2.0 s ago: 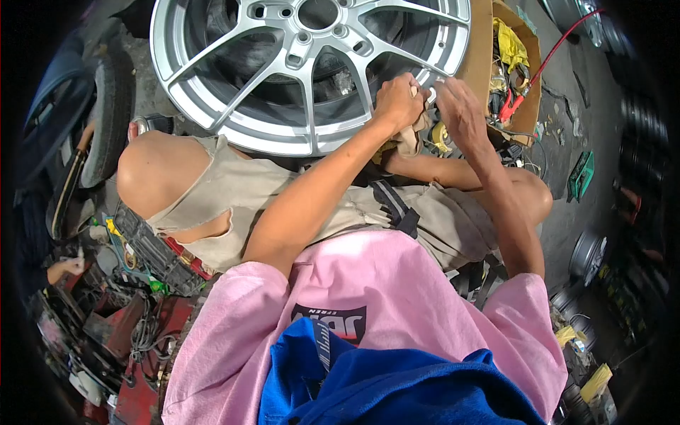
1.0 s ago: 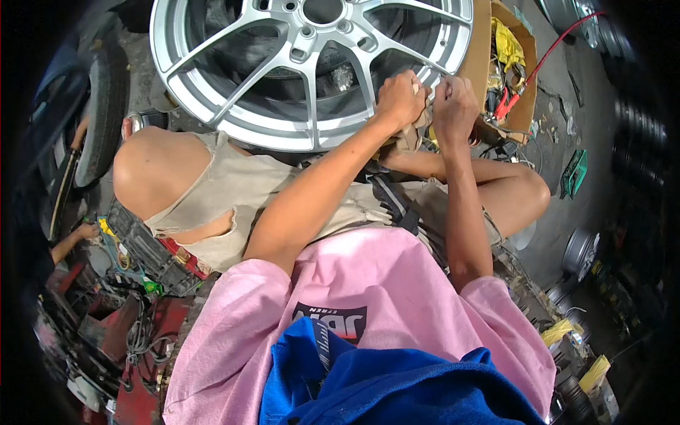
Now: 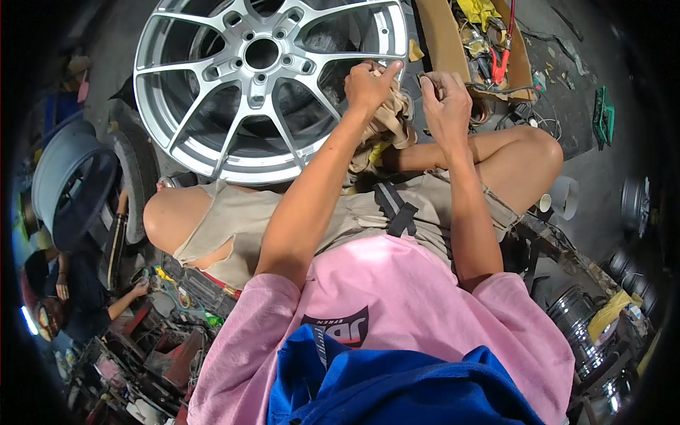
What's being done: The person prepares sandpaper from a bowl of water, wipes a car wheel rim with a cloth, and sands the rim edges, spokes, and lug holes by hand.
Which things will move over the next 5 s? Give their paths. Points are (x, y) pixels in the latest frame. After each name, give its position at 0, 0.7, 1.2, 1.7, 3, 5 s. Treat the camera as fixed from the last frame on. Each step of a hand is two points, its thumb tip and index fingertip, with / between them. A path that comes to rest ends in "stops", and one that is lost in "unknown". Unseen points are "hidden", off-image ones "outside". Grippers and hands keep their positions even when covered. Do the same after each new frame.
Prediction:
beige wiping cloth: (389, 115) (410, 84) (409, 87) (393, 90) (295, 191) (295, 191)
left hand: (401, 66)/(381, 79) (403, 115)/(407, 77) (396, 110)/(400, 105) (399, 125)/(405, 96) (368, 95)/(398, 62) unknown

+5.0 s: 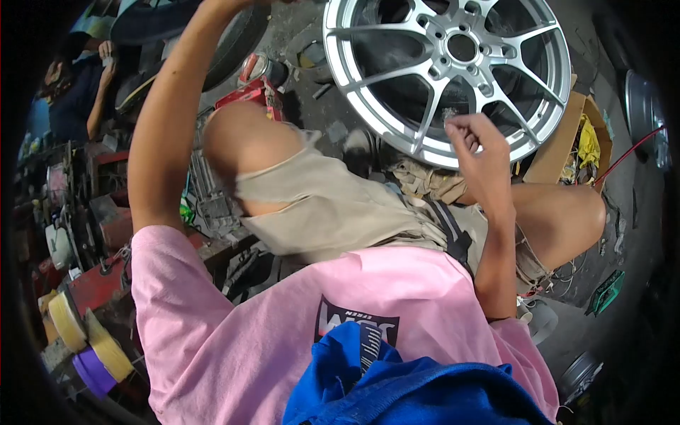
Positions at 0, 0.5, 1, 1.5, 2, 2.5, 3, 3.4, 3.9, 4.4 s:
clear plastic water bowl: (314, 58) (311, 50) (303, 61) (300, 78) (305, 81) stops
yellow-backed gray sandpaper: hidden hidden hidden hidden hidden (320, 92) (312, 88) (295, 76) (310, 82) hidden

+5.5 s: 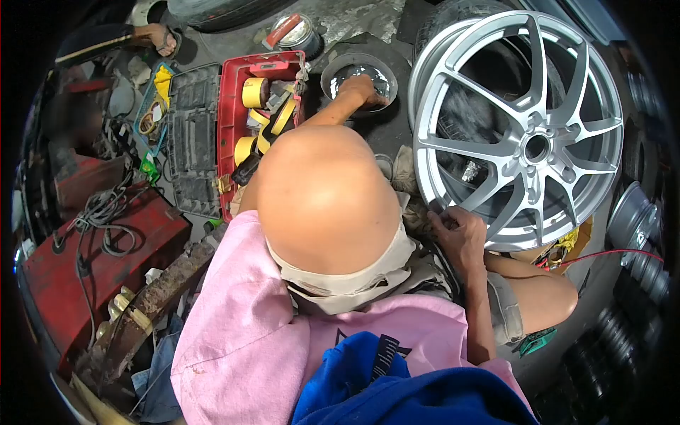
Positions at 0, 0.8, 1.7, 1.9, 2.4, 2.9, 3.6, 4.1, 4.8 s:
small dark sandpaper piece: (436, 207) hidden (367, 78) (369, 79) hidden hidden hidden hidden hidden
yellow-backed gray sandpaper: hidden (363, 79) (337, 72) (339, 72) (348, 72) (347, 78) (352, 79) (357, 83) (351, 86)
left hand: (383, 102)/(359, 89) (341, 77)/(339, 72) (319, 75)/(317, 69) (317, 76)/(315, 70) (329, 77)/(318, 72) (317, 74)/(315, 70) (331, 79)/(328, 71) (336, 81)/(335, 82) (331, 70)/(342, 61)
right hand: (433, 215)/(444, 222) (383, 173)/(392, 157) (378, 79)/(381, 72) (381, 82)/(382, 74) (368, 86)/(384, 68) (376, 84)/(375, 79) (376, 98)/(363, 99) (372, 105)/(354, 100) (368, 92)/(385, 92)

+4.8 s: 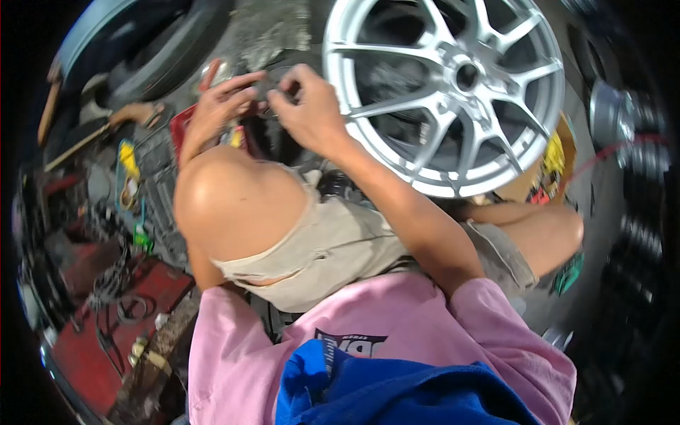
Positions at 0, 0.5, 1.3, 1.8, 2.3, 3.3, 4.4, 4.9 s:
beige wiping cloth: hidden (430, 212) (454, 219) (494, 221) (432, 242) (467, 216) (437, 209) (437, 209)
yellow-backed gray sandpaper: (266, 98) (448, 177) (516, 208) (518, 215) (514, 216) (504, 218) (486, 242) (469, 239)
left hand: (247, 92)/(255, 81) (319, 20)/(330, 11) (431, 215)/(442, 195) (506, 236)/(493, 240) (434, 259)/(435, 251) (481, 233)/(484, 213) (618, 172)/(612, 139) unknown
right hand: (274, 95)/(290, 89) (444, 198)/(454, 198) (510, 208)/(515, 208) (515, 211)/(517, 212) (462, 204)/(462, 201) (498, 226)/(496, 216) (487, 251)/(489, 242) (465, 246)/(473, 238)

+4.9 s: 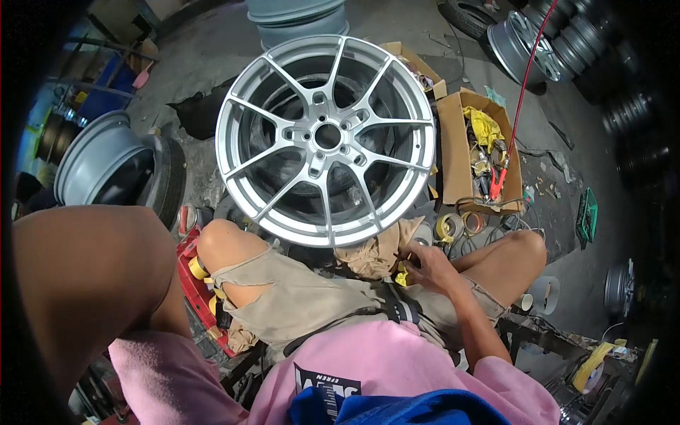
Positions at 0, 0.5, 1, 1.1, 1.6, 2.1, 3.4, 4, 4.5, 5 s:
silver alloy wheel rim: (327, 137) (327, 137) (327, 137) (327, 137) (327, 137) (327, 137) (325, 139) (331, 133) (356, 124) (350, 128)
yellow-backed gray sandpaper: (405, 258) (407, 258) (406, 258) (411, 243) (434, 170) (429, 173) (440, 156) (444, 141) (439, 182) (425, 198)
left hand: (176, 54)/(206, 14) (202, 72)/(220, 47) (224, 72)/(232, 60) (223, 65)/(230, 58) unknown
right hand: (405, 266)/(407, 255) (406, 266)/(408, 255) (402, 257)/(404, 250) (406, 253)/(407, 245) (432, 188)/(427, 180) (440, 189)/(429, 177) (442, 171)/(436, 163) (444, 144)/(443, 144) (443, 184)/(442, 183) (436, 210)/(428, 198)

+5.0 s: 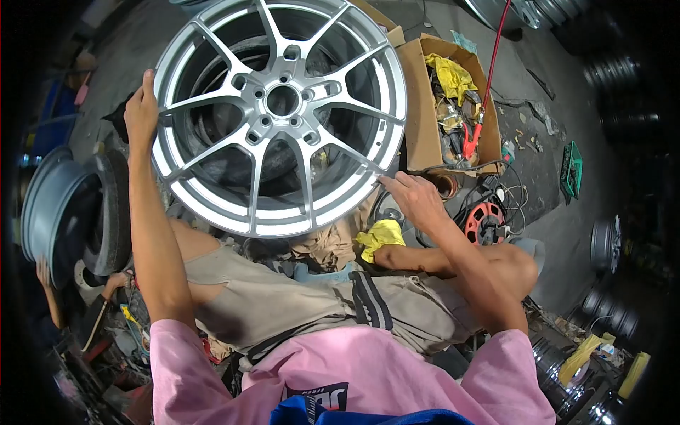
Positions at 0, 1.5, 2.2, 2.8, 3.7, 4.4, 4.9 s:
silver alloy wheel rim: (282, 103) (278, 103) (275, 104) (269, 105) stops
right hand: (396, 192)/(386, 178) (395, 190)/(381, 175) (384, 194)/(377, 179) (386, 187)/(380, 175) stops

